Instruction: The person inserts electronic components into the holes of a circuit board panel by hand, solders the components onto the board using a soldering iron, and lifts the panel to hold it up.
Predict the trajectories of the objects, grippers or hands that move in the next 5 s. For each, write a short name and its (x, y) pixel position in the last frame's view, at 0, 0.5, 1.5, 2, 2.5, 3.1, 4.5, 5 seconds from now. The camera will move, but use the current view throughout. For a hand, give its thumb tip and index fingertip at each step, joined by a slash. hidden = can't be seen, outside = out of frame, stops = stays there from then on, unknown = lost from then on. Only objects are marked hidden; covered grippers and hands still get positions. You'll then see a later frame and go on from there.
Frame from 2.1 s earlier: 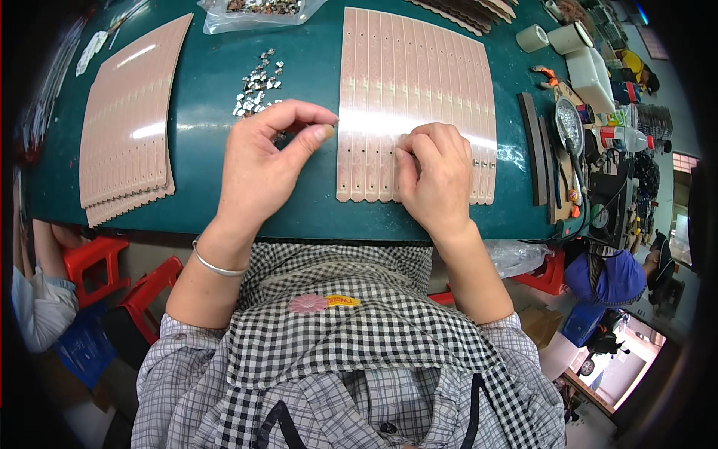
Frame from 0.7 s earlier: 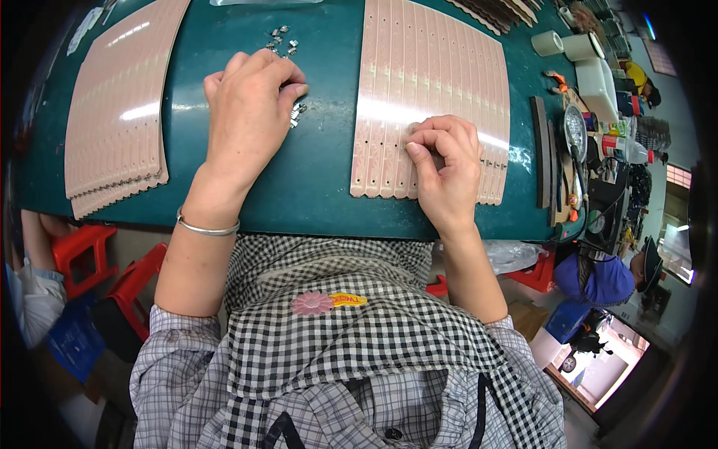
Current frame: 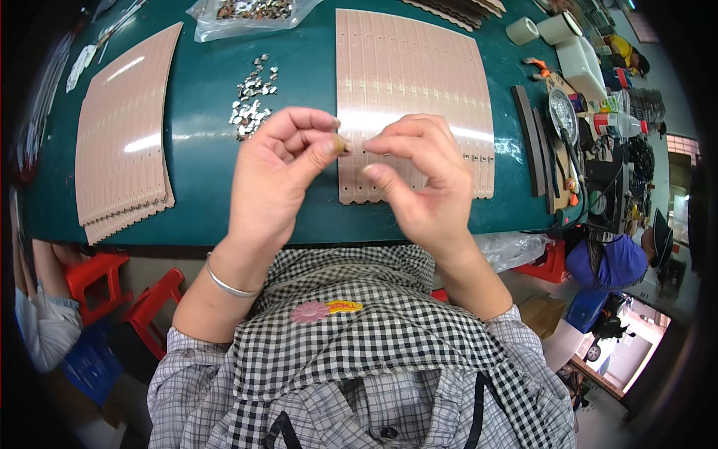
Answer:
small metal component: (347, 149) (383, 150) (378, 150) hidden hidden hidden hidden hidden
small metal component: hidden hidden hidden (363, 180) (366, 150) (360, 152) hidden hidden
left hand: (337, 139)/(331, 121) (297, 130)/(286, 115) (303, 135)/(301, 128) (358, 174)/(347, 139) (289, 130)/(280, 122) (292, 128)/(286, 121) (321, 175)/(316, 161) (326, 180)/(322, 171)
right hand: (370, 169)/(379, 159) (391, 152)/(396, 147) (393, 148)/(395, 145) (368, 184)/(368, 177) (376, 152)/(379, 147) (376, 150)/(376, 148) (365, 150)/(366, 149) (364, 147)/(367, 146)

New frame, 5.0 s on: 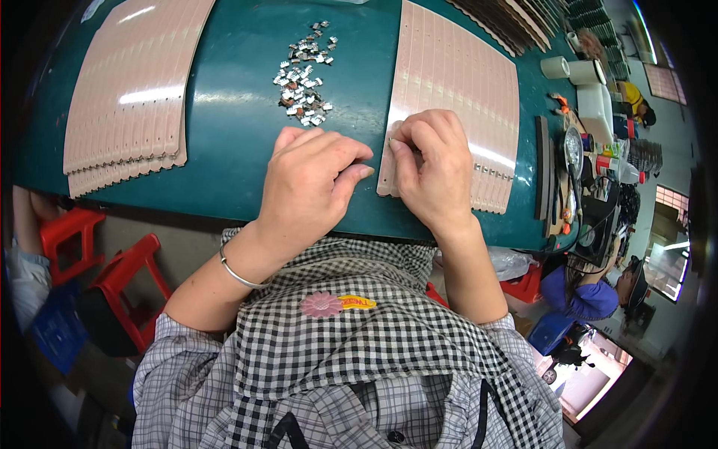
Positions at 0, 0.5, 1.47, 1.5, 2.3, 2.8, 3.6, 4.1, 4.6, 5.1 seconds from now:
circuit board panel, tan on one side and white on the other: (458, 103) (458, 103) (496, 163) (499, 163) (505, 149) (508, 142) (511, 146) (509, 153) (525, 165) (528, 162)
left hand: (362, 168)/(362, 158) (359, 168)/(360, 162) (401, 185)/(420, 164) (413, 181)/(424, 146) (421, 115)/(434, 104) (414, 100)/(425, 83) (459, 127)/(476, 110) (477, 191)/(490, 133) (490, 186)/(468, 105) (501, 191)/(483, 94)
right hand: (403, 142)/(408, 142) (405, 145)/(407, 141) (562, 234)/(578, 216) (572, 234)/(587, 209) (590, 232)/(582, 192) (590, 235)/(585, 189) (592, 227)/(594, 185) (589, 216)/(591, 188) (588, 211)/(592, 183) (570, 206)/(583, 192)

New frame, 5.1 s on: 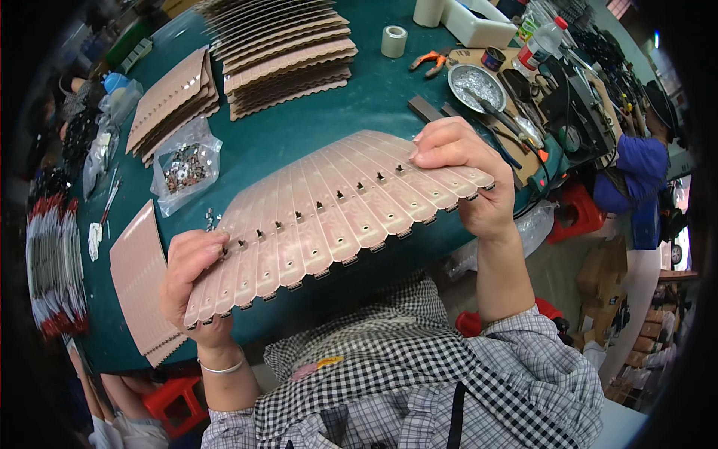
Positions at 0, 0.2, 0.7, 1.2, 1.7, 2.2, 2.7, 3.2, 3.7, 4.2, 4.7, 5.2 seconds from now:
circuit board panel, tan on one side and white on the other: (331, 209) (330, 208) (316, 213) (312, 217) (306, 228) (305, 231) (321, 224) (313, 229) (312, 229) (298, 239) (370, 102) (363, 184)
left hand: (232, 298)/(216, 248) (231, 297)/(214, 248) (268, 293)/(251, 242) (265, 281)/(263, 229) (266, 280)/(241, 207) (283, 286)/(246, 209) (282, 288)/(233, 201) (284, 290)/(232, 203) (287, 296)/(239, 203) (295, 296)/(240, 197) (213, 277)/(152, 232) (271, 289)/(268, 279)
right hand: (431, 184)/(421, 162) (427, 182)/(418, 168) (459, 179)/(452, 109) (456, 191)/(452, 109) (412, 301)/(339, 197) (408, 290)/(345, 214) (422, 288)/(359, 180) (416, 286)/(374, 199) (426, 295)/(384, 185) (359, 292)/(356, 265) (504, 85)/(500, 85) (462, 195)/(442, 197)

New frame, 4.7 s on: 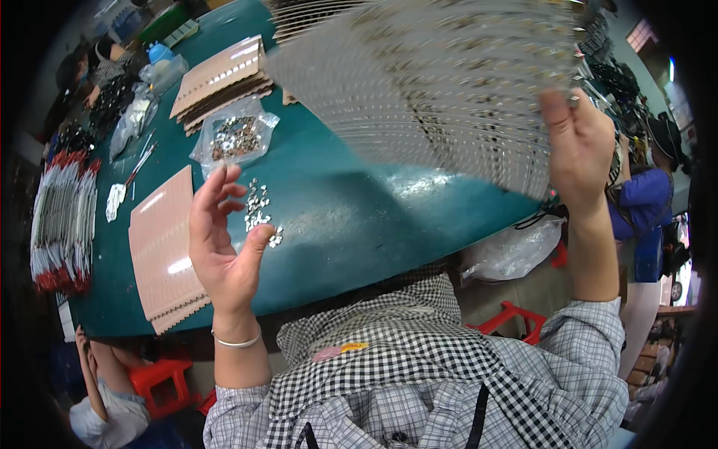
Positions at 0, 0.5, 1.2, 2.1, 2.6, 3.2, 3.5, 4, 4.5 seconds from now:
circuit board panel, tan on one side and white on the other: (443, 95) (408, 173) (388, 183) (379, 178) stops
dark flat metal bar: (449, 113) (449, 113) (449, 113) (464, 141) (381, 177) stops
thin solder wire: hidden hidden hidden hidden hidden (365, 300) (492, 236) (444, 252) hidden
left hand: (274, 223)/(221, 169) (314, 254)/(312, 245) (348, 276)/(345, 261) (369, 325)/(375, 308) (351, 323)/(345, 309) (317, 300)/(320, 297) (248, 283)/(253, 283) unknown
right hand: (535, 95)/(531, 98) (490, 193)/(473, 194) (438, 213)/(428, 224) (473, 156)/(476, 140) (394, 182)/(383, 166) (405, 304)/(404, 301) (565, 220)/(555, 238) (537, 235)/(533, 243) (520, 195)/(515, 184)

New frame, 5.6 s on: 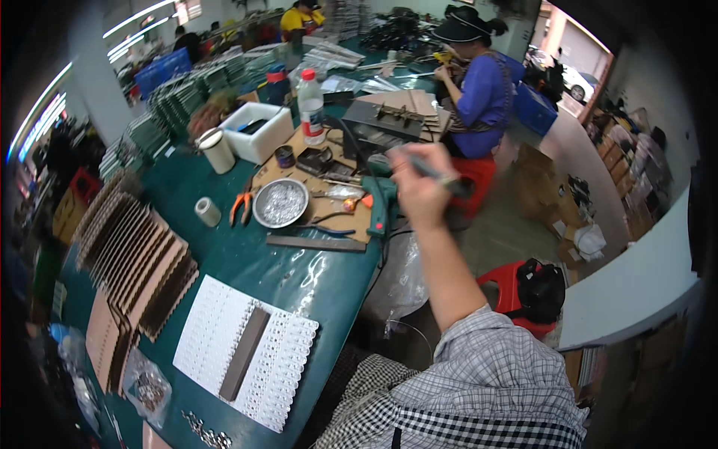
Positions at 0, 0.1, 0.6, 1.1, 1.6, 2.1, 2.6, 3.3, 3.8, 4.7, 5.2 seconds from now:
thin solder wire: hidden hidden hidden hidden (290, 320) (290, 319) (292, 318) (289, 324) (287, 329) stops
soldering iron with gray handle: (429, 172) (494, 140) (375, 243) (356, 295) (346, 290) (341, 289) (337, 291) (336, 294) (334, 298) (332, 302) (330, 306)
left hand: outside outside/(176, 446) (229, 405)/(227, 412) (272, 340)/(266, 341) (284, 329)/(279, 331) (288, 329)/(283, 323) (289, 326)/(284, 325) (283, 337)/(278, 336) (282, 335)/(279, 334) (278, 343)/(276, 342) (283, 343)/(280, 342)
right hand: (391, 151)/(404, 154) (472, 114)/(479, 122) (357, 243)/(354, 229) (341, 298)/(341, 287) (332, 297)/(331, 288) (327, 297)/(327, 286) (325, 301)/(323, 288) (324, 304)/(322, 292) (320, 307)/(318, 294) (320, 312)/(319, 299) (318, 318)/(317, 303)

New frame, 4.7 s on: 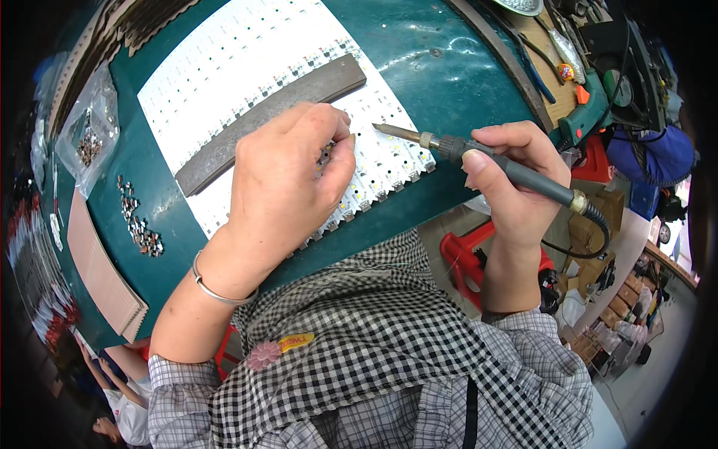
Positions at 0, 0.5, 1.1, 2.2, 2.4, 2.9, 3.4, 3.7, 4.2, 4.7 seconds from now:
thin solder wire: (355, 135) (361, 132) (337, 149) (307, 175) (316, 169) (331, 157) (332, 156) (305, 171) (313, 166) (300, 169)
soldering iron with gray handle: (496, 164) (487, 166) (496, 173) (612, 98) (593, 94) (459, 188) (459, 189) (471, 192) (442, 196) (460, 190)
left hand: (338, 140)/(337, 137) (344, 144)/(342, 140) (321, 155)/(315, 158) (301, 174)/(297, 173) (294, 180)/(292, 182) (311, 169)/(309, 168) (318, 164)/(316, 164) (292, 177)/(286, 179) (301, 178)/(296, 179) (288, 176)/(281, 181)
right hand: (461, 155)/(477, 135) (451, 161)/(467, 137) (466, 168)/(480, 143) (574, 45)/(584, 41) (573, 57)/(581, 57) (428, 180)/(438, 160) (427, 182)/(440, 160) (447, 191)/(459, 164) (408, 190)/(421, 169) (434, 186)/(446, 159)

